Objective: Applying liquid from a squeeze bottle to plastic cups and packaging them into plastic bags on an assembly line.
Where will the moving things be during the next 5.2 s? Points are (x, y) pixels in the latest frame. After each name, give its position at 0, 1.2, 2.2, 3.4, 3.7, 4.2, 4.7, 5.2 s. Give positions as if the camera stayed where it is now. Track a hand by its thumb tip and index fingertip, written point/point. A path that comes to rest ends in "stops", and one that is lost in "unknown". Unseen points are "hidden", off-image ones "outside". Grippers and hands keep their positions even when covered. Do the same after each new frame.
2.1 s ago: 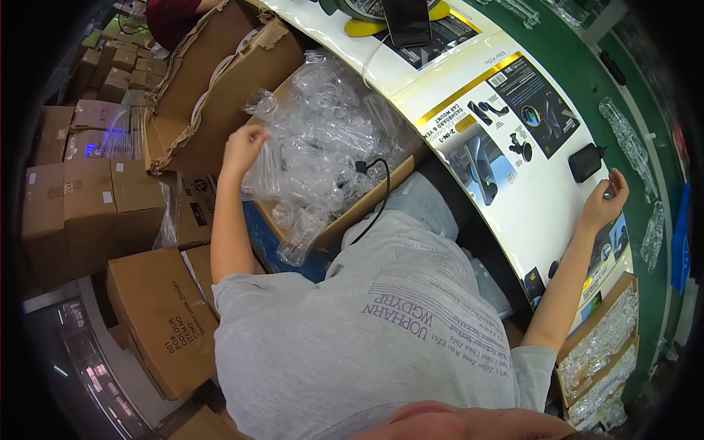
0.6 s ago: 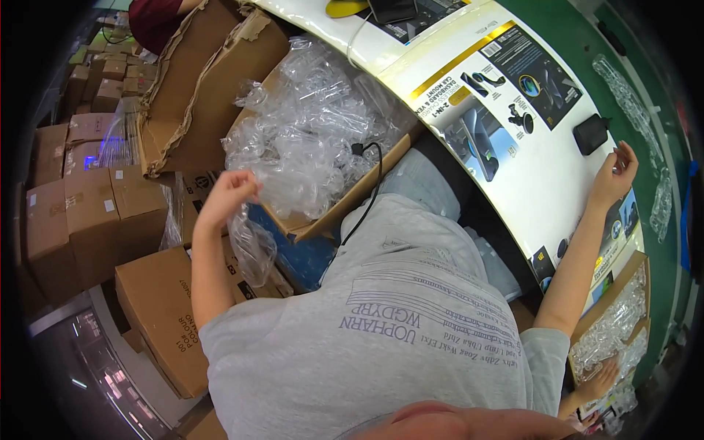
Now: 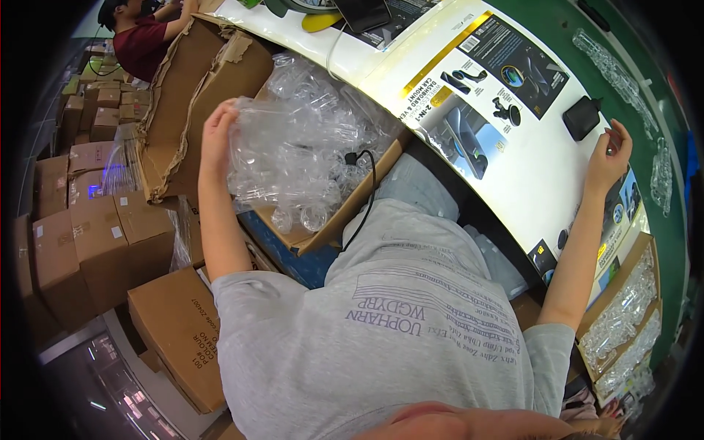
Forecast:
clear plastic bag: (275, 141) (271, 158) (265, 169) (225, 146) (237, 219) (251, 208) (225, 164) (231, 154)
left hand: (236, 109)/(239, 111) (247, 128)/(242, 136) (290, 177)/(285, 174) (194, 131)/(199, 133) (227, 200)/(225, 197) (236, 169)/(236, 177) (197, 147)/(196, 144) (202, 148)/(201, 147)

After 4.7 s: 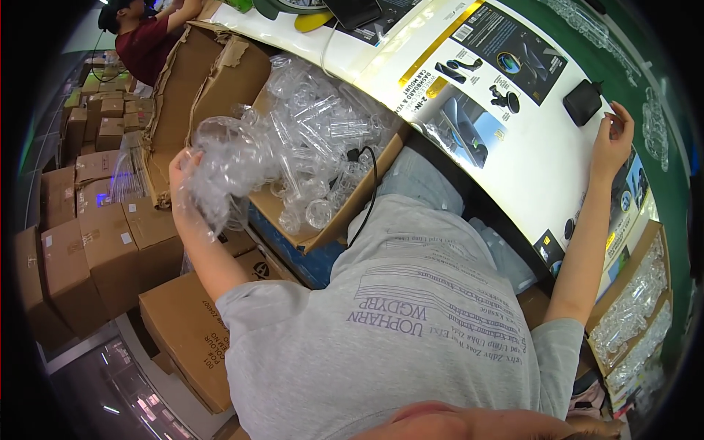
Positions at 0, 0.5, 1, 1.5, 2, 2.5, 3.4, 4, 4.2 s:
clear plastic bag: (228, 168) (234, 157) (276, 251) (271, 207) (291, 229) (244, 180) (355, 265) (542, 343) (540, 351)
left hand: (199, 152)/(199, 150) (205, 153)/(204, 152) (287, 220)/(280, 213) (270, 177)/(274, 184) (286, 191)/(287, 194) (239, 142)/(239, 154) (420, 208)/(403, 208) (428, 219)/(459, 207) (311, 125)/(315, 124)

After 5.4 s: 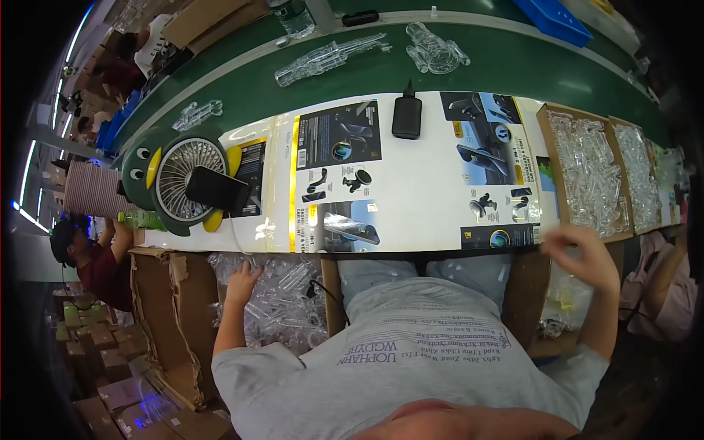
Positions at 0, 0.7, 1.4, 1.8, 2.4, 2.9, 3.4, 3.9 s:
black squeeze bottle: (407, 115) (409, 123) (458, 64) (463, 69) (451, 68) (450, 70) (458, 70) (468, 67)
clear plastic flanged cup: hidden (221, 294) (369, 118) (380, 133) (382, 135) (382, 135) (384, 136) (389, 135)
left hand: (251, 278)/(261, 269) (231, 291)/(211, 288) (390, 123)/(374, 102) (402, 140)/(384, 114) (403, 141)/(387, 116) (403, 142)/(388, 116) (405, 143)/(385, 115) (404, 144)/(383, 111)
right hand: (553, 253)/(544, 240) (419, 120)/(399, 113) (482, 22)/(465, 19) (507, 29)/(462, 32) (499, 49)/(456, 48) (491, 39)/(452, 43) (492, 23)/(457, 33) (504, 23)/(470, 28)

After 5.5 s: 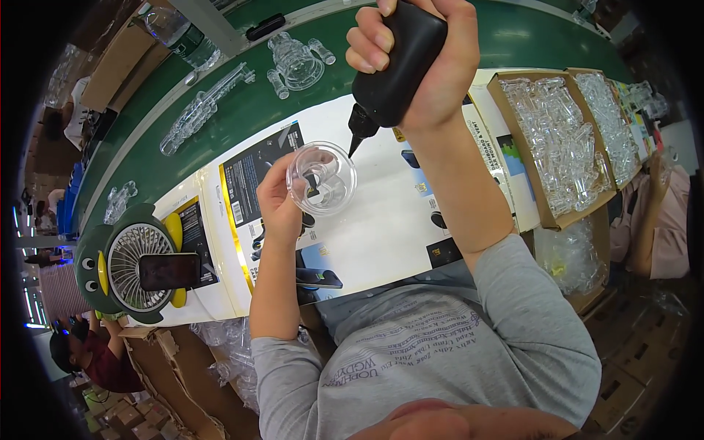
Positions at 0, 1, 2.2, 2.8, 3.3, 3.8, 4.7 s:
black squeeze bottle: (398, 68) (390, 73) (371, 99) (371, 94) (327, 77) hidden hidden
clear plastic flanged cup: (322, 178) (331, 205) (353, 228) (355, 223) (290, 174) (283, 149) (275, 59)
clear plastic body with side tubes: (296, 63) (296, 63) (296, 63) (296, 63) (296, 63) (296, 63) (236, 101)
left hand: (305, 178)/(307, 151) (313, 195)/(329, 177) (339, 212)/(356, 201) (345, 210)/(360, 199) (269, 148)/(295, 140) (262, 140)/(256, 126) (257, 132)/(259, 130)
right hand: outside/(394, 5) outside/(381, 10) outside/(339, 36) outside/(338, 32) (335, 80)/(321, 72) (325, 162)/(302, 113) (263, 68)/(265, 71)

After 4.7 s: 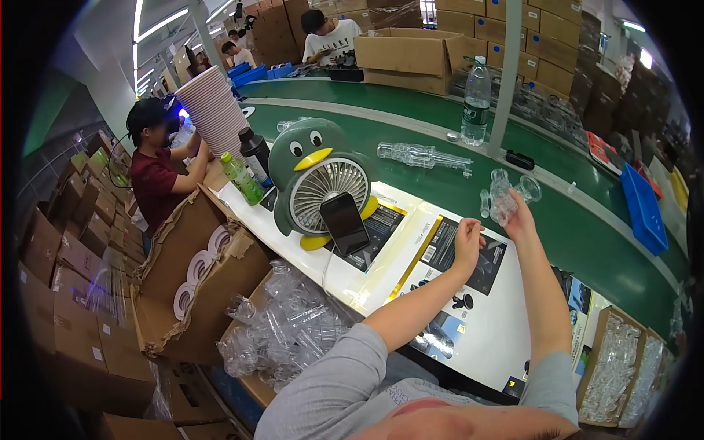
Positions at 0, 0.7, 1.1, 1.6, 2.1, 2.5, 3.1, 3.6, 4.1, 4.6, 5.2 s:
clear plastic flanged cup: (521, 192) (480, 297) (496, 299) (493, 308) (492, 308) (494, 307) (498, 310) (479, 336) (469, 309) (504, 318) (505, 319)
clear plastic body with side tubes: (499, 198) (493, 245) (459, 226) (466, 239) (468, 240) (470, 241) (521, 261) (544, 288) (522, 254) (514, 237) (511, 236)
left hand: (479, 223)/(479, 223) (476, 218)/(491, 225) (439, 197)/(462, 197) (450, 201)/(475, 203) (453, 202)/(477, 204) (457, 202)/(478, 204) (544, 279)/(539, 212) (557, 325)/(580, 256) (557, 262)/(559, 207) (543, 191)/(535, 180) (535, 188)/(523, 179)
right hand: (513, 191)/(508, 192) (496, 312)/(494, 286) (497, 297)/(488, 287) (490, 299)/(483, 289) (488, 300)/(482, 289) (488, 301)/(485, 287) (483, 324)/(492, 294) (478, 332)/(486, 296) (475, 316)/(485, 283) (505, 308)/(490, 286) (507, 303)/(492, 289)

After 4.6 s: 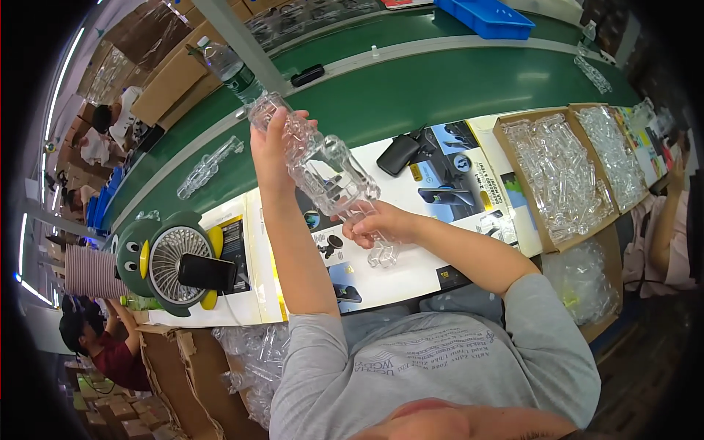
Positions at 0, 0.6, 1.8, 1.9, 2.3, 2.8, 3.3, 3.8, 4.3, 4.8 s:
clear plastic flanged cup: (371, 232) (372, 230) (380, 224) (380, 230) (383, 234) (389, 234) (369, 192) (411, 82) (423, 87) (407, 92)
clear plastic body with side tubes: (313, 159) (319, 156) (327, 167) (313, 175) (298, 188) (282, 208) (234, 191) (374, 76) (390, 88) (370, 98)
left hand: (281, 107)/(280, 101) (284, 108)/(279, 106) (384, 198)/(349, 121) (379, 200)/(341, 123) (354, 183)/(310, 122) (346, 192)/(291, 129) (285, 182)/(223, 120) (187, 172)/(158, 166) (193, 164)/(170, 156) (219, 176)/(191, 160)
right hand: (356, 228)/(335, 217) (354, 222)/(341, 215) (356, 221)/(347, 196) (355, 221)/(347, 198) (363, 230)/(358, 203) (368, 226)/(365, 206) (355, 174)/(353, 151) (420, 93)/(414, 66) (434, 97)/(423, 73) (417, 99)/(403, 78)

